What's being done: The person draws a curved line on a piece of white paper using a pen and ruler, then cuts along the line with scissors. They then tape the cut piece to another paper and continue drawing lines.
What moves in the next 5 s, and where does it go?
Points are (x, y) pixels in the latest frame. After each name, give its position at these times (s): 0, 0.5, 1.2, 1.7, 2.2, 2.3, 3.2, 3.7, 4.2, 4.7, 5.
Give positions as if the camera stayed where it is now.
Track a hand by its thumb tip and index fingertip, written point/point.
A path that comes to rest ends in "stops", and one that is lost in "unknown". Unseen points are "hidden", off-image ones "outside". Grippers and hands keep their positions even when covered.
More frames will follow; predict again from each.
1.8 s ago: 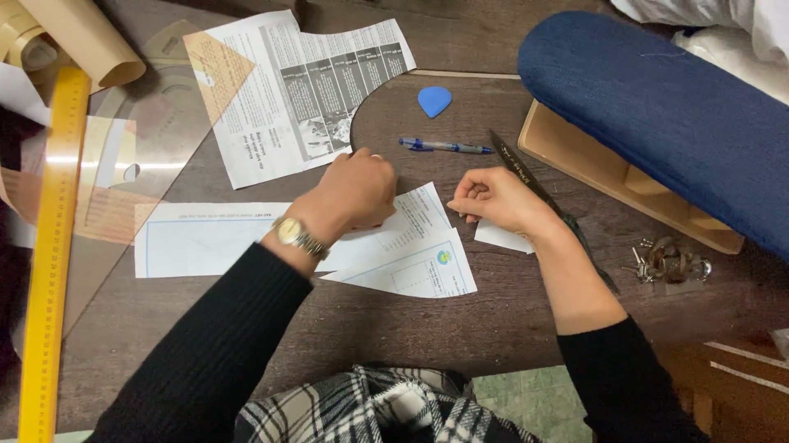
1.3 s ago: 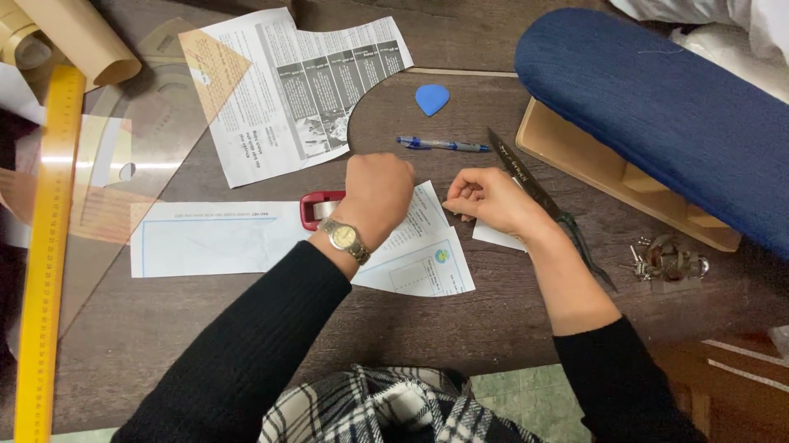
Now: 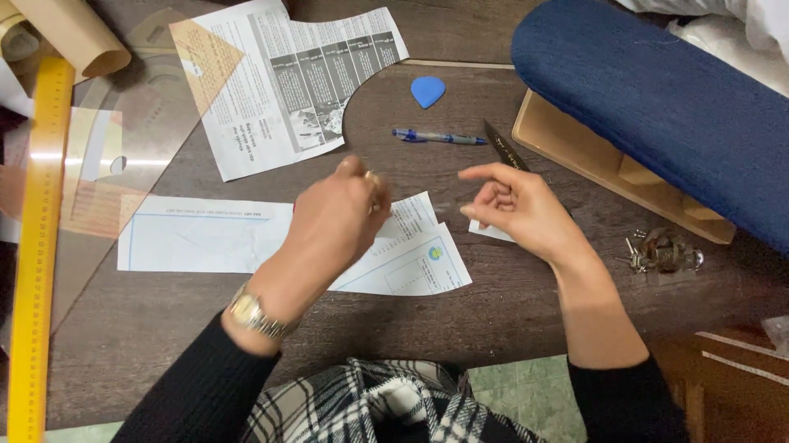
red tape dispenser: (329, 208) (329, 208) (335, 216) (335, 158) (304, 113) (304, 117) (295, 117) stops
long curved white paper strip: (269, 235) (269, 235) (269, 235) (302, 214) (295, 204) (295, 204) (279, 228) stops
long strip of clear tape: hidden (413, 263) (522, 262) (509, 279) (505, 260) (503, 258) (500, 226) (489, 228) stops
left hand: (373, 215)/(377, 209) (368, 289)/(368, 284) (337, 253)/(328, 186) (337, 182)/(328, 144) (310, 141)/(288, 101) (309, 141)/(289, 102) (333, 251)/(351, 240) (370, 274)/(362, 261) (364, 265)/(360, 264) stops
right hand: (466, 216)/(460, 178) (455, 257)/(450, 247) (563, 272)/(553, 261) (562, 288)/(555, 283) (553, 278)/(546, 269) (552, 268)/(545, 261) (540, 231)/(537, 223) (534, 232)/(531, 221) stops

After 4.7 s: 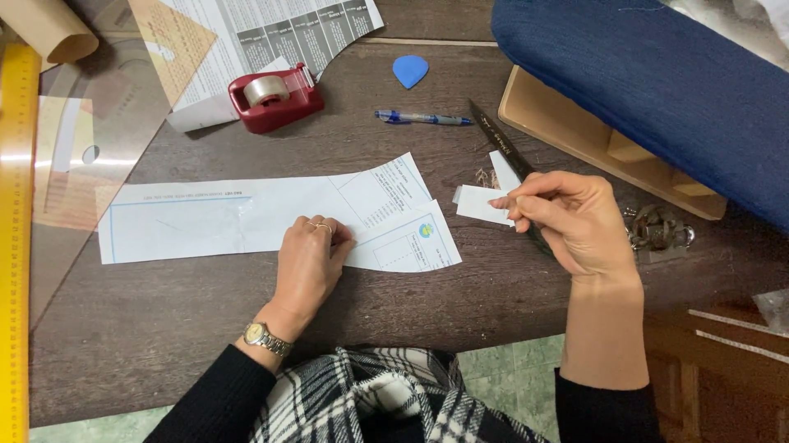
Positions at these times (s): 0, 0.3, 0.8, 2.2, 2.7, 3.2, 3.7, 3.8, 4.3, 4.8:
long strip of clear tape: (477, 202) (474, 203) (474, 203) (463, 230) (463, 227) (461, 216) (463, 214) (466, 216) (462, 216) (449, 250)
left hand: (348, 244)/(346, 243) (348, 246)/(345, 245) (351, 247)/(347, 247) (363, 251)/(355, 231) (375, 317)/(394, 277) (375, 317)/(390, 274) (374, 315)/(387, 273) (375, 315)/(387, 273) (375, 314)/(388, 272) (395, 287)/(384, 214)
right hand: (517, 207)/(514, 195) (517, 206)/(514, 196) (517, 207)/(514, 195) (487, 236)/(481, 225) (494, 227)/(490, 222) (496, 218)/(492, 210) (500, 216)/(495, 209) (501, 216)/(494, 210) (499, 215)/(494, 209) (463, 246)/(456, 237)

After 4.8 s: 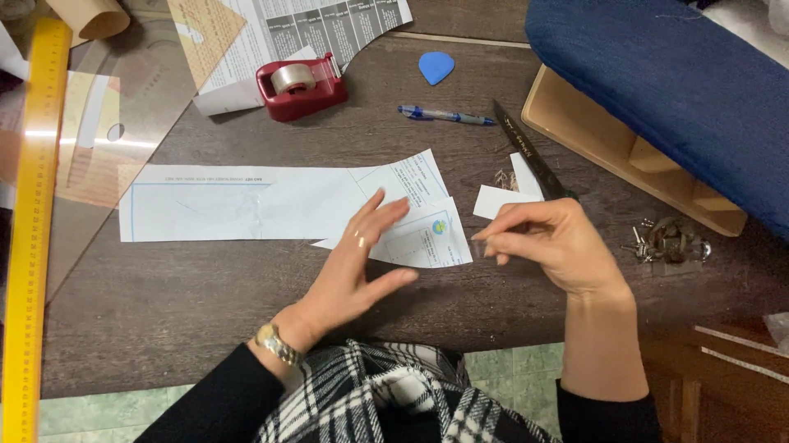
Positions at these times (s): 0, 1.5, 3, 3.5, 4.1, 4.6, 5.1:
long strip of clear tape: (472, 247) (400, 262) (403, 215) stops
left hand: (415, 281)/(408, 208) (360, 274)/(358, 270) (356, 230)/(349, 212) (356, 230)/(348, 218) stops
right hand: (487, 244)/(481, 235) (438, 263)/(431, 245) (452, 209)/(455, 183) (440, 213)/(448, 193) (435, 209)/(447, 194) stops

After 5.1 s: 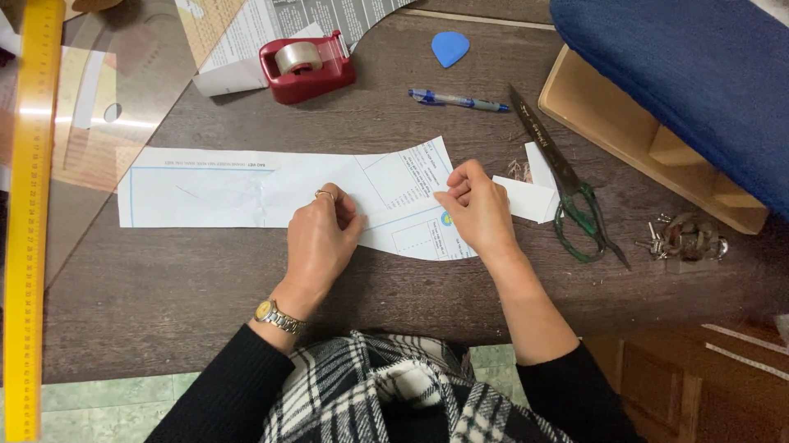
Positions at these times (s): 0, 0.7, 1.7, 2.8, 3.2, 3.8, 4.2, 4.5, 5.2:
left hand: (358, 221)/(349, 214) (357, 220)/(349, 213) (352, 219)/(349, 212) (373, 250)/(379, 224) (421, 254)/(430, 213) (436, 254)/(453, 204) (423, 219)/(447, 175) (320, 98)/(293, 28) (316, 94)/(303, 37)
right hand: (439, 200)/(451, 188) (439, 200)/(451, 190) (438, 199)/(450, 193) (437, 198)/(448, 190) (437, 197)/(450, 188) (471, 182)/(477, 182) (481, 99)/(478, 112) (396, 46)/(390, 35) (344, 43)/(355, 34)

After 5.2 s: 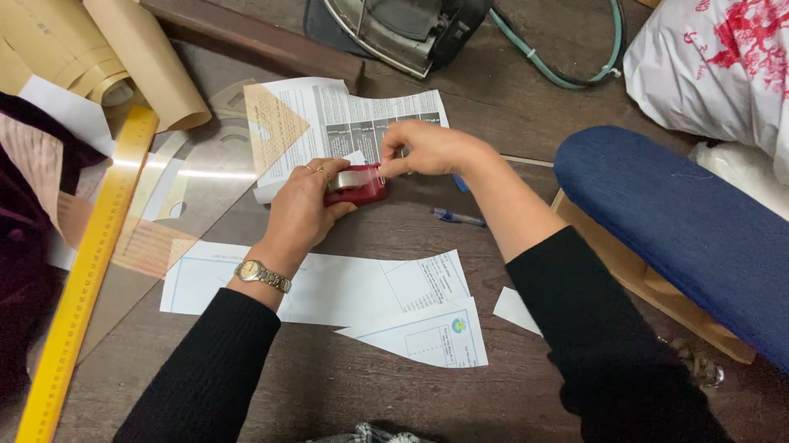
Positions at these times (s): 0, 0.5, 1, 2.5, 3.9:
short piece of clear tape: (376, 171) (410, 177) (452, 293) (464, 333) (473, 311)
left hand: (350, 211)/(346, 166) (349, 211)/(348, 167) (444, 281)/(447, 290) (463, 329)/(456, 335) (461, 303)/(462, 301)
right hand: (380, 176)/(389, 169) (417, 175)/(413, 173) (466, 301)/(458, 290) (469, 338)/(465, 332) (479, 320)/(469, 317)

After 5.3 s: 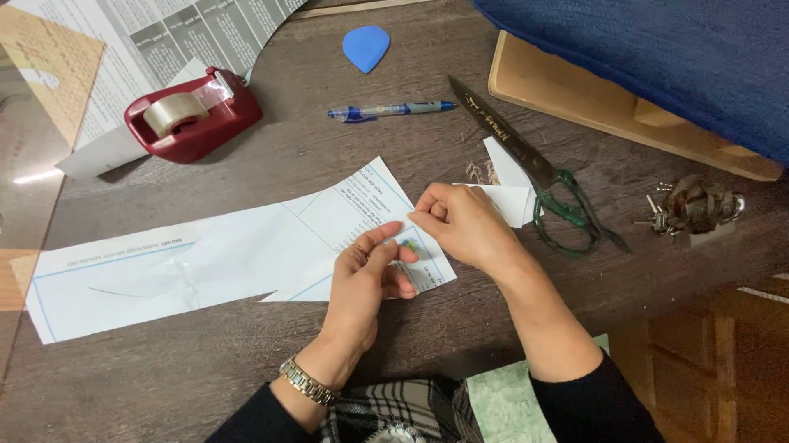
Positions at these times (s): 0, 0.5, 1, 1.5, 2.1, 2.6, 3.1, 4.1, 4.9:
left hand: (392, 243)/(401, 229) (393, 236)/(400, 224) (393, 233)/(400, 220) (391, 232)/(401, 220) (388, 258)/(382, 223) (419, 276)/(409, 229) (421, 278)/(408, 232) (398, 299)/(384, 234) (200, 130)/(151, 74)
right hand: (421, 216)/(421, 219) (420, 212)/(422, 217) (419, 208)/(421, 215) (419, 206)/(420, 213) (417, 207)/(421, 210) (408, 208)/(421, 211) (399, 210)/(431, 204) (399, 175)/(420, 179) (183, 90)/(196, 79)

